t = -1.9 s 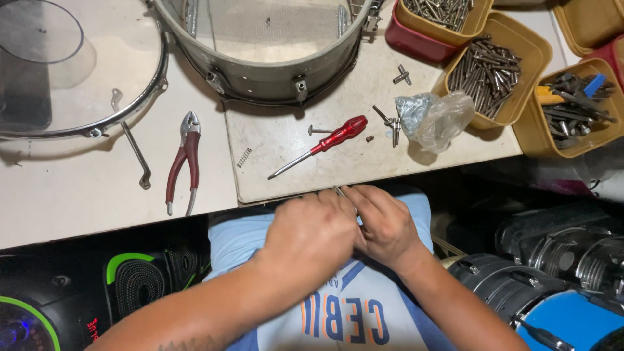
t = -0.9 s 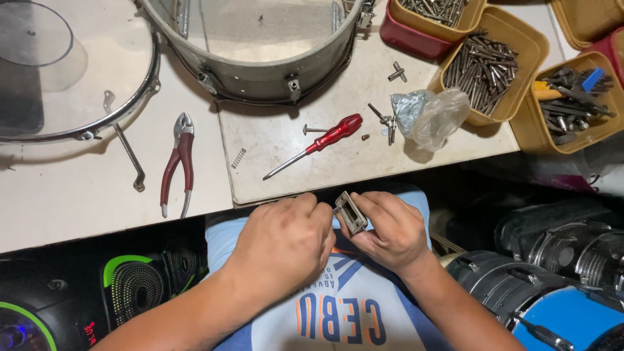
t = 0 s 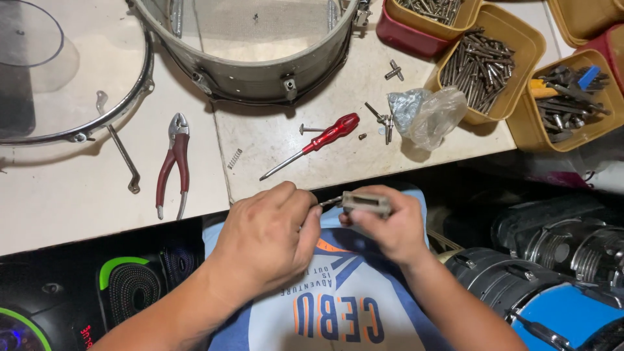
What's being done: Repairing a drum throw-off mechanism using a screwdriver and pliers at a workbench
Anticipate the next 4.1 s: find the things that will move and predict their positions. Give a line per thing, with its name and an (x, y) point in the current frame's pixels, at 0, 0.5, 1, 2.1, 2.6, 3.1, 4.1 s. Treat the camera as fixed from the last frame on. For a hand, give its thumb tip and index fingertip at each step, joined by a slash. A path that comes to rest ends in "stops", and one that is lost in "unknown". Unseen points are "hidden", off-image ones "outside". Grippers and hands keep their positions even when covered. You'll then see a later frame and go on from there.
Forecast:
metal throw-off housing: (366, 204) (361, 193) (362, 199) (374, 224) (373, 224) (367, 219) (353, 195)
thin drill bit: (330, 202) (323, 194) (335, 195) (346, 230) (351, 238) (345, 227) hidden
left hand: (316, 209)/(302, 217) (307, 202)/(312, 193) (343, 207)/(353, 188) (328, 234)/(331, 229) (337, 243)/(338, 239) (331, 234)/(331, 227) (277, 171)/(276, 165)
right hand: (352, 214)/(355, 197) (383, 185)/(345, 196) (382, 191)/(344, 198) (386, 221)/(354, 227) (386, 221)/(356, 224) (382, 218)/(351, 214) (352, 209)/(348, 189)

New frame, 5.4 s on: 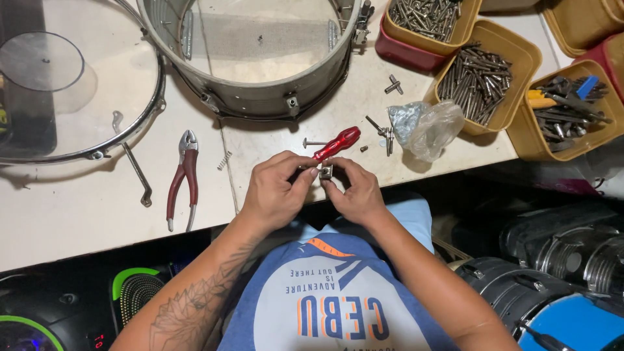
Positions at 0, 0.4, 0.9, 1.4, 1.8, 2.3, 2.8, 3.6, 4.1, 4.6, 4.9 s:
metal throw-off housing: (326, 172) (325, 172) (325, 171) (332, 190) (337, 187) (346, 203) (346, 215) (356, 215) (356, 215) (351, 167) (355, 162)
thin drill bit: (314, 168) (312, 168) (310, 169) (306, 174) hidden hidden hidden (326, 180) (323, 183) (300, 156) (300, 155)
left hand: (314, 169)/(318, 163) (318, 168)/(323, 163) (316, 171)/(320, 164) (298, 161)/(301, 169) (304, 175)/(305, 173) (326, 196)/(331, 193) (328, 192)/(334, 193) (318, 186)/(320, 180) (317, 187)/(313, 183) (310, 177)/(294, 145) (308, 176)/(293, 149)
right hand: (326, 180)/(328, 161) (325, 180)/(327, 163) (326, 181)/(327, 163) (320, 193)/(331, 176) (322, 189)/(337, 171) (331, 204)/(345, 186) (335, 219)/(347, 202) (341, 216)/(356, 199) (341, 217)/(354, 199) (343, 172)/(353, 154) (347, 170)/(355, 153)

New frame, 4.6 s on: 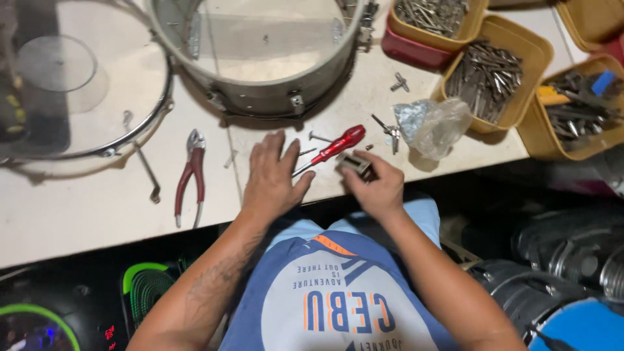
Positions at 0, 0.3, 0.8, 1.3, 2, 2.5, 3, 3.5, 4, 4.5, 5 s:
metal throw-off housing: (355, 165) (359, 159) (364, 157) stops
right hand: (346, 169)/(356, 151) (351, 168)/(359, 151) (363, 165)/(369, 149) stops

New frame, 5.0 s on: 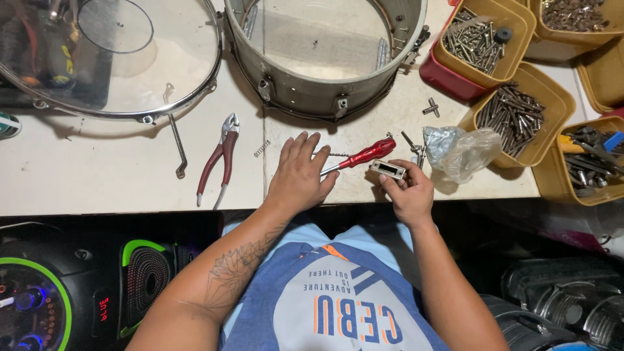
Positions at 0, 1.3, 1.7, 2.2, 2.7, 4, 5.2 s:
metal throw-off housing: (388, 170) (394, 169) (393, 169) (392, 172) (407, 167) (443, 237) (422, 223)
left hand: (335, 175)/(327, 149) (355, 17)/(351, 26) (355, 19)/(352, 28) (356, 20)/(353, 28) stops
right hand: (386, 177)/(394, 163) (388, 175)/(395, 163) (387, 176)/(395, 162) (385, 177)/(394, 163) (404, 176)/(407, 162) (458, 249)/(432, 234) (409, 227)/(434, 214)

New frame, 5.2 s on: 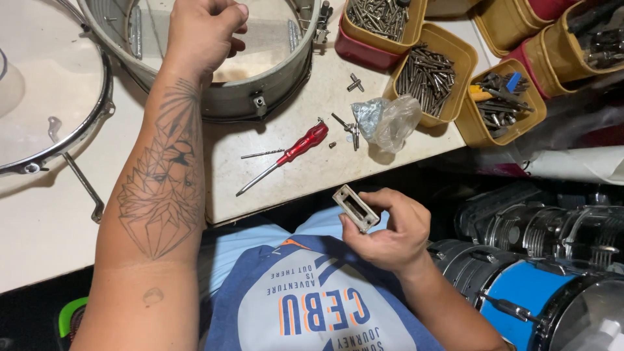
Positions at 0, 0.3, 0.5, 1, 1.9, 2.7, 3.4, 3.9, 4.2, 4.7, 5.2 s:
metal throw-off housing: (356, 209) (352, 209) (350, 207) (347, 204) (343, 207) (344, 209) (316, 169) (325, 160) (337, 154) (337, 153) (330, 159)
left hand: (243, 9)/(243, 21) (243, 9)/(242, 22) (243, 9)/(243, 21) (242, 10)/(243, 22) (243, 10)/(241, 22) (242, 10)/(243, 23) (242, 5)/outside (301, 135)/(301, 125) (307, 158)/(307, 148) (328, 161)/(327, 156) (325, 162)/(324, 157)
right hand: (344, 215)/(365, 197) (337, 212)/(362, 204) (337, 209)/(362, 205) (339, 202)/(360, 206) (338, 205)/(358, 208) (337, 206)/(358, 210) (316, 174)/(315, 159) (322, 171)/(323, 150) (344, 156)/(334, 149) (344, 153)/(331, 149) (324, 169)/(319, 146)

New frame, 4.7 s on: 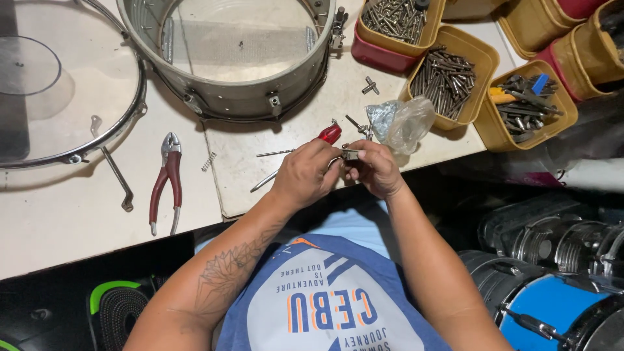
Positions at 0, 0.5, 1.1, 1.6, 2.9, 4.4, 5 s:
metal throw-off housing: (351, 154) (343, 159) (337, 169) (322, 164) stops
left hand: (341, 161)/(340, 156) (337, 162)/(336, 157) (335, 178)/(336, 165) (320, 169)/(316, 156) outside outside outside
right hand: (358, 155)/(346, 150) (339, 170)/(334, 147) (317, 171)/(330, 169) (320, 167)/(319, 146) (312, 172)/(322, 157) (313, 172)/(321, 157) (313, 166)/(324, 154)

